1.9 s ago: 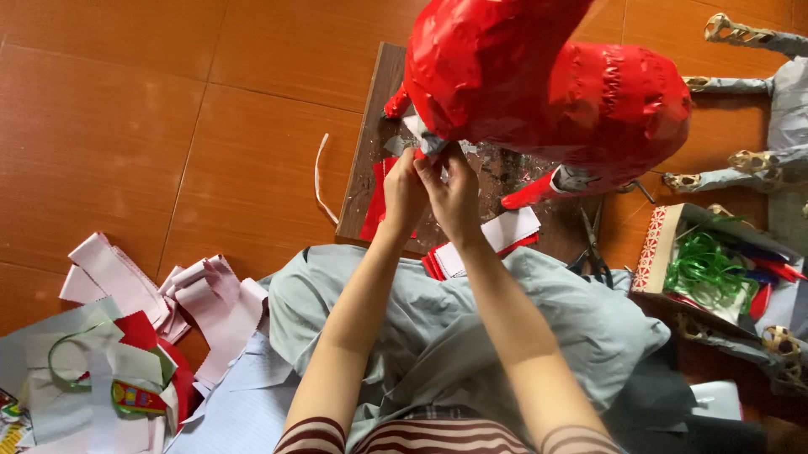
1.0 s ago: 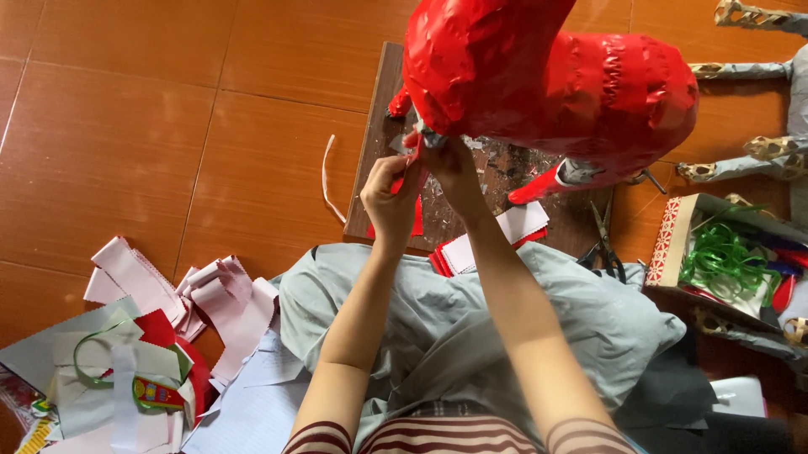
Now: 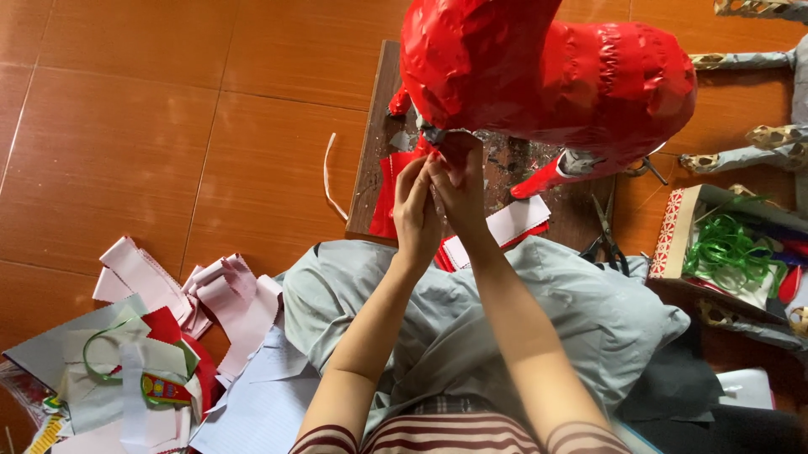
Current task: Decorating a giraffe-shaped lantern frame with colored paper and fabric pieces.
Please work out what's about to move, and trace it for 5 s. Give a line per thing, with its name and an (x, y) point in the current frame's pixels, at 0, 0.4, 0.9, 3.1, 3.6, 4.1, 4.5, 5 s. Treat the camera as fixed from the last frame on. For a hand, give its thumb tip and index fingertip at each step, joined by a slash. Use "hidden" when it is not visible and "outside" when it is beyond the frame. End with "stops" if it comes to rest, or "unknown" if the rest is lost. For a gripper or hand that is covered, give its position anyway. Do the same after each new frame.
red paper-covered animal figure: (540, 76) (540, 76) (538, 75) hidden hidden (13, 298) outside outside
left hand: (433, 182)/(432, 157) (439, 193)/(444, 171) (436, 163)/(419, 141) unknown
right hand: (434, 165)/(449, 140) (447, 149)/(445, 146) (453, 151)/(442, 152) (462, 239)/(473, 231) (467, 241)/(477, 232) (468, 246)/(479, 238) (453, 244)/(463, 234) (453, 256)/(456, 239)

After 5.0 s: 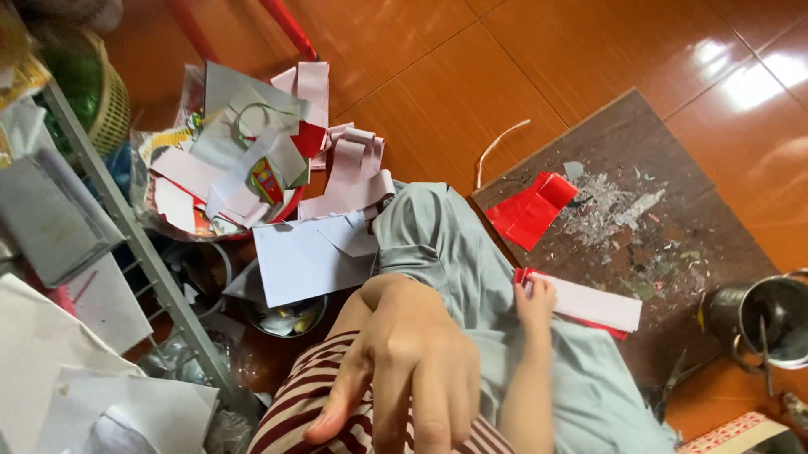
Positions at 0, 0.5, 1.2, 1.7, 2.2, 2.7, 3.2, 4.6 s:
left hand: (299, 441)/outside outside (336, 436)/(408, 442) (336, 436)/(408, 444) (449, 318)/(498, 340) (550, 266)/(561, 250) (560, 268)/(576, 234) (595, 239)/(610, 236)
right hand: (516, 285)/(530, 276) (525, 286)/(537, 278) (532, 282)/(542, 274) (535, 285)/(544, 280) (544, 286)/(549, 276) (693, 360)/(705, 348) outside outside

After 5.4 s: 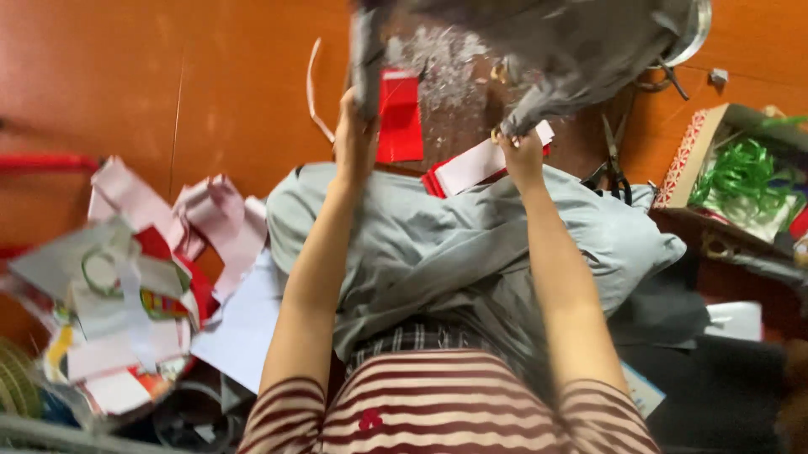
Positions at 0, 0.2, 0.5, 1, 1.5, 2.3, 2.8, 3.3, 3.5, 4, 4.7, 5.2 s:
bamboo animal frame with gray paper: (543, 38) (522, 51) (506, 48) (493, 49) (503, 47) (462, 34) (454, 35) (517, 28) (523, 28) (529, 26) (542, 34) outside
left hand: (372, 109)/(357, 81) (380, 119)/(370, 90) (358, 98)/(367, 63) (360, 42)/(368, 27) (359, 44)/(365, 25) (403, 141)/(403, 136) (404, 135)/(408, 129) (413, 113)/(396, 71) (404, 111)/(389, 98) (413, 116)/(400, 105) (402, 131)/(373, 88) (384, 166)/(362, 138)
right hand: (499, 133)/(506, 123) (503, 127)/(506, 121) (509, 127)/(513, 122) (508, 137)/(513, 131) (520, 138)/(519, 126) (551, 91)/(562, 75) (564, 81)/(552, 87) (525, 142)/(531, 126) (524, 127)/(529, 132) (519, 124)/(524, 128) (513, 149)/(543, 124) (523, 157)/(543, 131)

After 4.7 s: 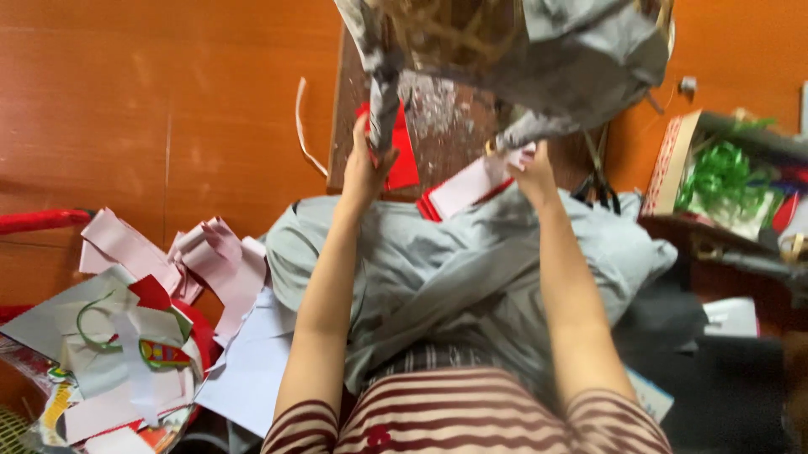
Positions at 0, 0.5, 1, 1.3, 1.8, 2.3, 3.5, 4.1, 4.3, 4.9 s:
bamboo animal frame with gray paper: (518, 53) (497, 16) (496, 22) (483, 35) (488, 22) (497, 15) (491, 38) (499, 41) (510, 53) (532, 65)
left hand: (396, 151)/(365, 113) (378, 189)/(355, 164) (380, 184)/(367, 165) (370, 80)/(353, 55) outside (390, 4)/outside (403, 24)/(408, 31) (411, 9)/(414, 23) unknown
right hand: (501, 161)/(526, 136) (510, 170)/(526, 144) (505, 175)/(510, 159) (506, 174)/(511, 161) (506, 175)/(508, 166) (494, 164)/(513, 139) (446, 119)/(444, 72) (424, 61)/(418, 42) (419, 49)/(413, 43) (479, 184)/(486, 188)

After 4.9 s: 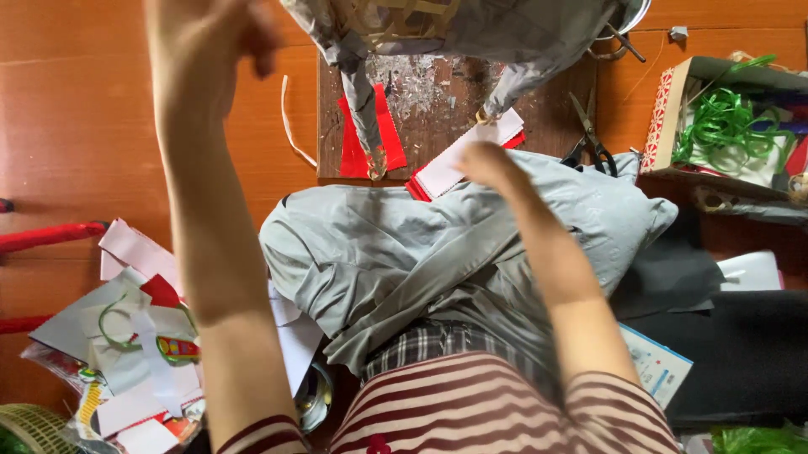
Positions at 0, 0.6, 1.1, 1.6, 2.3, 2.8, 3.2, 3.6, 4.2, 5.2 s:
bamboo animal frame with gray paper: (461, 25) (431, 25) (426, 29) (434, 4) (434, 4) (434, 4) (434, 4) (434, 4) (434, 4) outside
thin white tying strip: (287, 124) (287, 124) (287, 124) (287, 124) (287, 124) (287, 124) (287, 124) (286, 194) (381, 203) (462, 130)
left hand: outside (341, 34)/(357, 26) (353, 78)/(345, 78) (358, 161)/(353, 149) (318, 349)/(318, 319) (263, 377)/(251, 323) (293, 250)/(290, 241) (312, 227)/(300, 209) (370, 192)/(372, 186) (377, 39)/(362, 10)
right hand: (452, 159)/(461, 162) (494, 114)/(502, 111) (497, 110)/(508, 95) (496, 135)/(510, 117) (463, 140)/(466, 139) (372, 196)/(370, 189) (312, 206)/(295, 185) (323, 214)/(311, 201) (395, 205)/(393, 198) (471, 146)/(477, 154)

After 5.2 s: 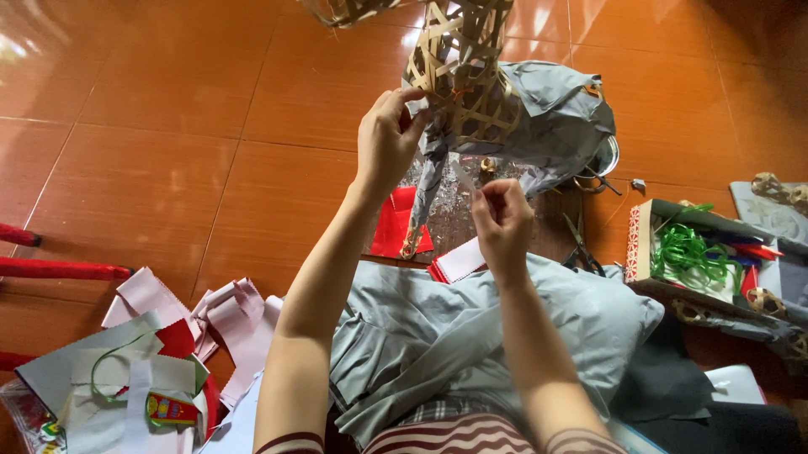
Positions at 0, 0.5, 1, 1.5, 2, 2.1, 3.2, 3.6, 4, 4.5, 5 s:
bamboo animal frame with gray paper: (505, 107) (506, 107) (502, 106) (497, 108) (495, 108) (495, 105) stops
thin white tying strip: (472, 184) (462, 154) (477, 143) (470, 144) (465, 149) (472, 153) (451, 159) (450, 154) (450, 150) (451, 147) (460, 154)
left hand: (428, 115)/(422, 98) (427, 111)/(424, 94) (441, 127)/(439, 119) (448, 138)/(455, 116) (459, 138)/(460, 129) (461, 139)/(460, 127) (457, 133)/(449, 120) (454, 134)/(448, 123) (455, 134)/(449, 122) (457, 132)/(452, 122) (452, 136)/(452, 116)
right hand: (478, 194)/(482, 199) (468, 163)/(474, 167) (494, 149)/(489, 152) (492, 152)/(488, 154) (487, 162)/(486, 169) (490, 164)/(495, 172) (466, 165)/(471, 154) (463, 161)/(468, 148) (465, 155)/(469, 146) (468, 150)/(469, 141) (473, 152)/(481, 139)

